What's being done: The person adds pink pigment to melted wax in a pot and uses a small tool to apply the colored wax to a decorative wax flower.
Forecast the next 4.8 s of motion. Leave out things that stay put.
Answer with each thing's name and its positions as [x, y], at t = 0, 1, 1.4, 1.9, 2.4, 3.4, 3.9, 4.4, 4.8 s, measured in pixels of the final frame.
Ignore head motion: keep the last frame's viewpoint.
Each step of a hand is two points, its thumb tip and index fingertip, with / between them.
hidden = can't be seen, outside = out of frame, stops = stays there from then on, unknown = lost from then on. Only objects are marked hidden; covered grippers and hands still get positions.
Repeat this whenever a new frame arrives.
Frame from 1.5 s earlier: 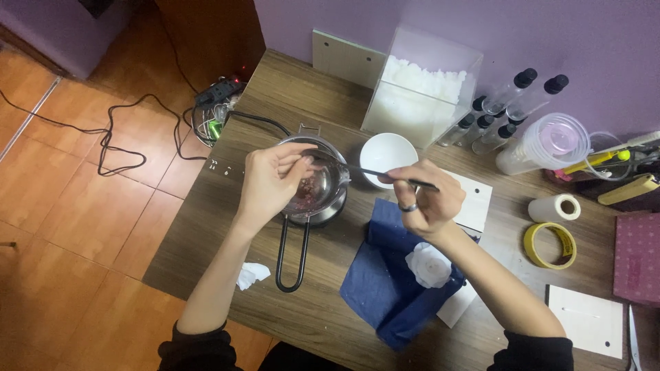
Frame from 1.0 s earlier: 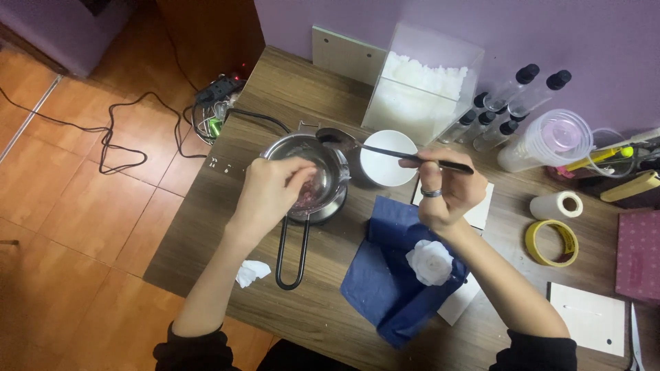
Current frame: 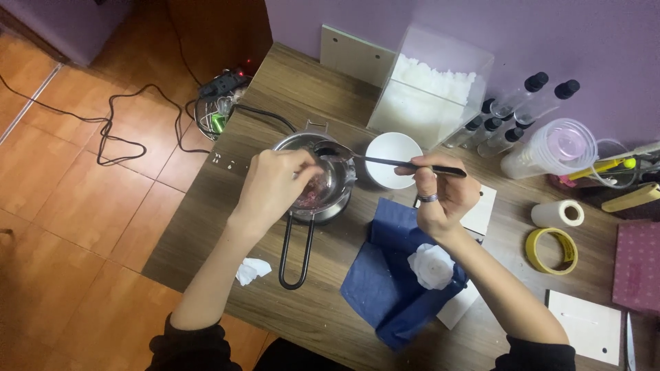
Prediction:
metal spoon: [386, 162] [385, 174] [381, 183] [386, 193] [372, 176] [369, 178] [373, 201] [372, 184] [371, 167]
left hand: [314, 169]/[316, 169] [340, 173]/[342, 161] [333, 172]/[334, 163] [312, 170]/[326, 151] [319, 186]/[313, 146] [298, 145]/[303, 147] [307, 163]/[314, 160] [288, 165]/[302, 155] [300, 161]/[308, 151]
right hand: [419, 169]/[411, 161] [416, 180]/[411, 173] [405, 191]/[400, 185] [408, 206]/[399, 201] [405, 182]/[398, 176] [397, 191]/[388, 177] [394, 228]/[384, 211] [397, 194]/[390, 190] [405, 166]/[397, 160]

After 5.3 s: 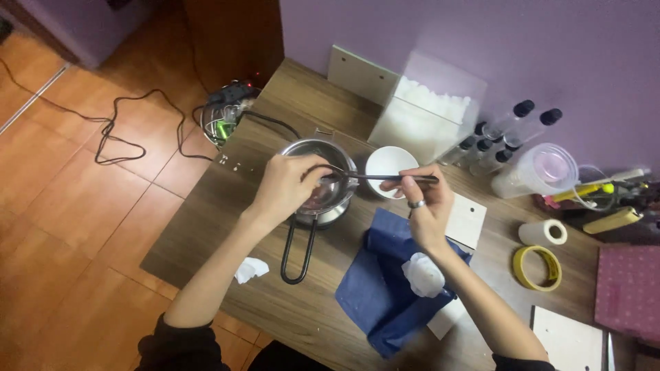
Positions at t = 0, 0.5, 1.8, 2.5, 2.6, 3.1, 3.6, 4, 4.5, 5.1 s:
metal spoon: [371, 177] [377, 165] [384, 167] [388, 163] [388, 165] [396, 172] [386, 175] [387, 180] [401, 163] [380, 181]
left hand: [325, 168]/[331, 166] [317, 170]/[326, 156] [307, 161]/[323, 159] [326, 160]/[337, 147] [324, 163]/[334, 151] [324, 168]/[340, 151] [315, 166]/[329, 155] [316, 169]/[330, 166] [288, 156]/[302, 172] [340, 173]/[339, 174]
right hand: [405, 176]/[401, 175] [406, 154]/[409, 164] [412, 165]/[413, 171] [428, 159]/[425, 167] [428, 162]/[424, 171] [438, 169]/[437, 175] [426, 176]/[423, 180] [428, 178]/[424, 185] [441, 161]/[436, 169] [417, 179]/[413, 189]

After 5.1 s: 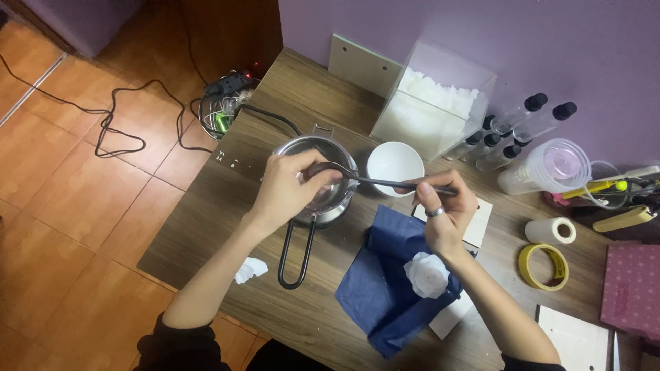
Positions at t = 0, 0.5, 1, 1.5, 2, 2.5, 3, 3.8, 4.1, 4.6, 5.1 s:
metal spoon: [379, 182] [389, 176] [393, 175] [393, 172] [387, 175] [370, 203] [367, 202] [361, 198] [356, 198] [353, 225] [355, 225]
steel melting pot with black handle: [315, 181] [315, 181] [315, 181] [315, 181] [315, 181] [311, 179] [312, 179] [321, 198] [321, 202] stops
left hand: [338, 175]/[336, 176] [337, 190]/[340, 161] [336, 176]/[342, 167] [316, 167]/[327, 153] [279, 206]/[269, 211] [293, 235]/[321, 252] [310, 248]/[313, 263] [334, 275]/[327, 291] stops
right hand: [418, 181]/[415, 191] [430, 177]/[427, 185] [443, 184]/[441, 185] [425, 174]/[426, 178] [414, 175]/[409, 172] [395, 213]/[392, 212] [398, 209]/[391, 208] [383, 192]/[381, 195] [385, 194]/[382, 196] [372, 231]/[372, 236] [382, 236]/[373, 239]

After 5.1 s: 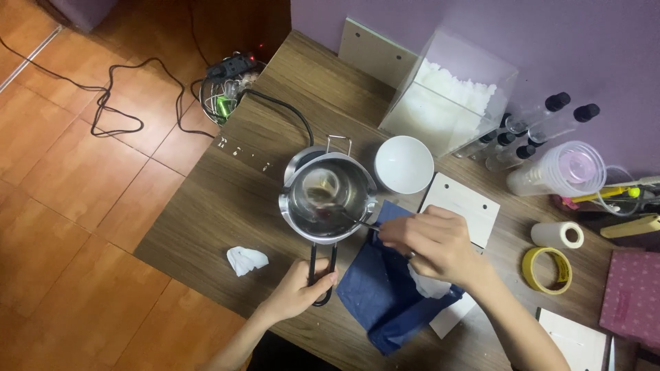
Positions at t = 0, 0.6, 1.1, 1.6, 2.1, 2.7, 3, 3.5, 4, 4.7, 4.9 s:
metal spoon: [366, 225] [364, 229] [363, 229] [367, 223] [367, 219] [370, 204] [385, 195] [486, 211] [530, 248] [497, 235] [497, 238]
steel melting pot with black handle: [328, 201] [329, 201] [330, 203] [331, 204] [330, 204] [329, 200] [339, 200] [433, 189] [494, 225] [476, 216] [473, 214]
left hand: [338, 274]/[331, 288] [338, 274]/[332, 289] [338, 274]/[332, 289] [338, 275]/[331, 291] [338, 275]/[328, 290] [338, 275]/[330, 290] [345, 276]/[330, 292] [397, 253]/[384, 269] [440, 251]/[424, 260] [424, 243]/[412, 250] [417, 238]/[407, 248]
right hand: [394, 238]/[384, 240] [387, 233]/[373, 242] [391, 232]/[378, 244] [396, 228]/[387, 238] [391, 224]/[387, 233] [387, 207]/[383, 209] [408, 201]/[405, 205] [519, 220]/[513, 219] [557, 254]/[551, 253] [527, 249]/[523, 241] [519, 253]/[514, 247]

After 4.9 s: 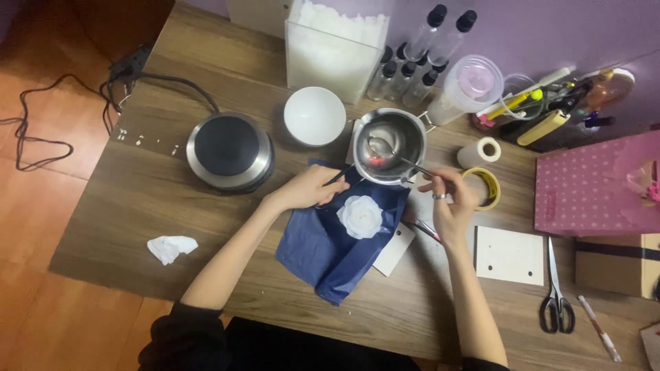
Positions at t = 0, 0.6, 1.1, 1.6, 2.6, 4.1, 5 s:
metal spoon: [415, 166] [398, 176] [408, 165] [392, 177] [435, 183] [414, 174] [414, 174]
steel melting pot with black handle: [389, 148] [371, 154] stops
left hand: [343, 185]/[336, 197] [328, 190]/[323, 203] [327, 193]/[322, 204] [327, 192]/[323, 203] [326, 193]/[322, 202] [326, 193]/[321, 203] [333, 203]/[320, 203]
right hand: [436, 175]/[431, 170] [411, 183]/[405, 184] [443, 172]/[434, 171] [407, 184]/[400, 184] [446, 202]/[449, 194] [420, 190]/[416, 190] [382, 155]/[375, 163]

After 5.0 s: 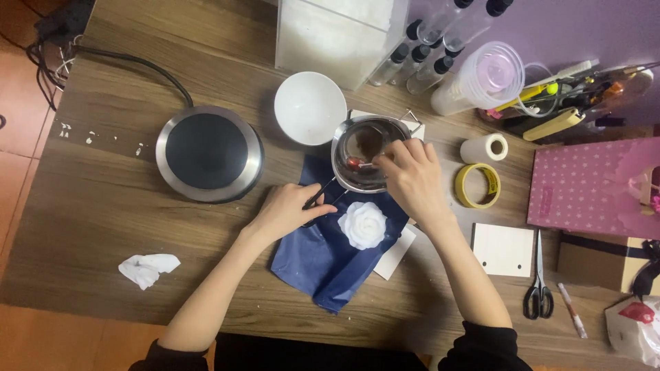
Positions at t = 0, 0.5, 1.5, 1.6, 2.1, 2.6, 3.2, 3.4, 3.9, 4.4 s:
cotton swab: [369, 165] [416, 211] [392, 237] [391, 237] [389, 241] [387, 244] [387, 242] [387, 243] [409, 256] [395, 240]
left hand: [333, 210]/[318, 209] [332, 212]/[317, 208] [329, 206]/[317, 206] [329, 207]/[318, 206] [329, 206]/[317, 206] [329, 207]/[318, 206] [328, 207]/[318, 206] [329, 207]/[318, 206] [329, 207]/[319, 201] [329, 205]/[317, 180]
right hand: [389, 157]/[381, 166] [430, 204]/[425, 206] [395, 245]/[402, 251] [393, 243]/[400, 251] [391, 247]/[395, 259] [388, 253]/[386, 259] [396, 257]/[386, 259] [395, 255]/[387, 258] [426, 253]/[429, 253] [408, 242]/[411, 242]

